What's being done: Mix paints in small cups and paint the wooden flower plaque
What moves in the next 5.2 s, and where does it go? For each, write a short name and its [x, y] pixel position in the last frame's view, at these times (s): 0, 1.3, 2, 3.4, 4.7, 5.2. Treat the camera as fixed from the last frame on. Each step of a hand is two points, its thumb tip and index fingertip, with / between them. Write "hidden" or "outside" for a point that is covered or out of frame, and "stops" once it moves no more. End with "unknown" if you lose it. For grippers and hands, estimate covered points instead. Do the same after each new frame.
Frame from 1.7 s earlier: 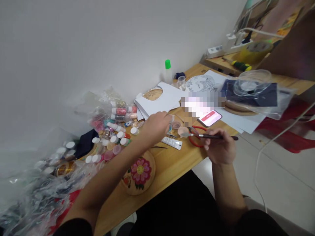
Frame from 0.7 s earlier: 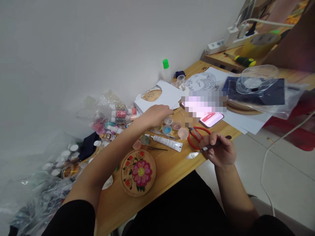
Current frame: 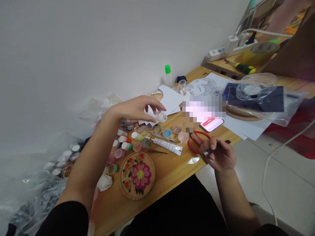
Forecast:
palette knife with dark handle: [208, 153] [209, 155] [209, 155] [136, 153] [159, 153] [165, 147]
small clear cup with whitish paint: [161, 117] [169, 122] stops
left hand: [156, 120]/[165, 112] [170, 128]/[166, 123] [188, 139]/[186, 139] [113, 198]/[116, 188] [110, 194]/[116, 183] [110, 193]/[117, 183]
right hand: [219, 139]/[213, 150] [221, 141]/[214, 151] [220, 141]/[214, 151] [141, 153]/[137, 152] [161, 160]/[158, 151] [164, 153]/[166, 144]

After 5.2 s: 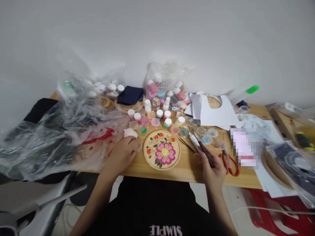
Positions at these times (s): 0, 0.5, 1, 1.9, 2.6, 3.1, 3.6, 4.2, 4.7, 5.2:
palette knife with dark handle: [204, 149] [204, 150] [211, 152] [209, 152] [209, 148] [206, 151] [209, 151] stops
small cup with pale pink paint: [137, 146] [137, 146] [137, 146] [137, 146] [137, 146] [137, 146] [137, 146] [130, 139] [123, 131] [111, 121]
crumpled clear plastic bag with red print: [66, 134] [66, 134] [66, 134] [66, 134] [66, 134] [78, 135] [62, 131] stops
left hand: [134, 147]/[141, 144] [135, 147]/[141, 142] [135, 147]/[141, 143] [135, 148]/[140, 141] [140, 157]/[138, 139] [89, 100]/[85, 102] [107, 92]/[100, 85] [136, 154]/[145, 150] [124, 134]/[127, 125] [112, 124]/[115, 116]
right hand: [202, 153]/[203, 147] [206, 157]/[202, 151] [212, 155]/[211, 150] [209, 156]/[209, 155] [208, 156]/[210, 156] [205, 157]/[207, 156] [207, 159]/[207, 158] stops

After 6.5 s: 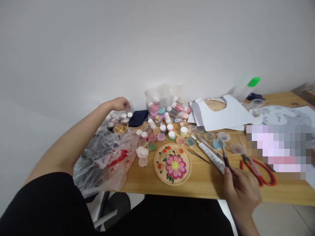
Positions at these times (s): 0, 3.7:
palette knife with dark handle: [225, 159] [234, 162]
left hand: [123, 110]/[128, 110] [120, 114]/[117, 113]
right hand: [226, 167]/[227, 167] [231, 170]/[234, 171]

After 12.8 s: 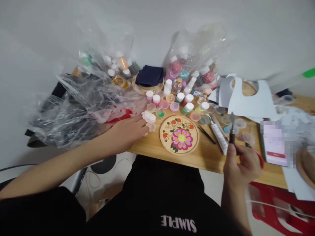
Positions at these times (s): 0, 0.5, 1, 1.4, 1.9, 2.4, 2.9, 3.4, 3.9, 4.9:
palette knife with dark handle: [232, 136] [219, 136] [214, 138] [214, 138] [210, 137] [211, 138] [211, 143] stops
small cup with pale pink paint: [151, 127] hidden hidden hidden hidden [160, 120] [168, 100] [159, 59] [139, 48] [121, 105]
right hand: [229, 144]/[228, 146] [219, 143]/[219, 144] [212, 141]/[213, 141] [211, 142]/[213, 141] [209, 141]/[211, 141] [211, 142]/[212, 142] [214, 118]/[210, 110] [156, 58]/[162, 62] unknown

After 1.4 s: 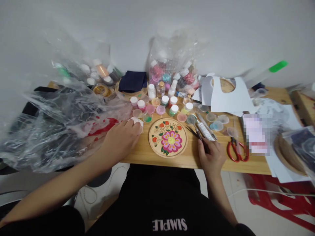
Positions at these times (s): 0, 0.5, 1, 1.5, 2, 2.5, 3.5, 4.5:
small cup with pale pink paint: hidden hidden [146, 126] [146, 108] [124, 70] [79, 69] [96, 118] [116, 134]
left hand: [136, 134]/[136, 132] [137, 133]/[137, 132] [144, 130]/[147, 121] [147, 116]/[149, 99] [134, 81]/[117, 42] unknown
right hand: [199, 140]/[200, 139] [197, 141]/[199, 139] [199, 141]/[200, 140] [191, 122]/[187, 114] [117, 71]/[130, 73] unknown

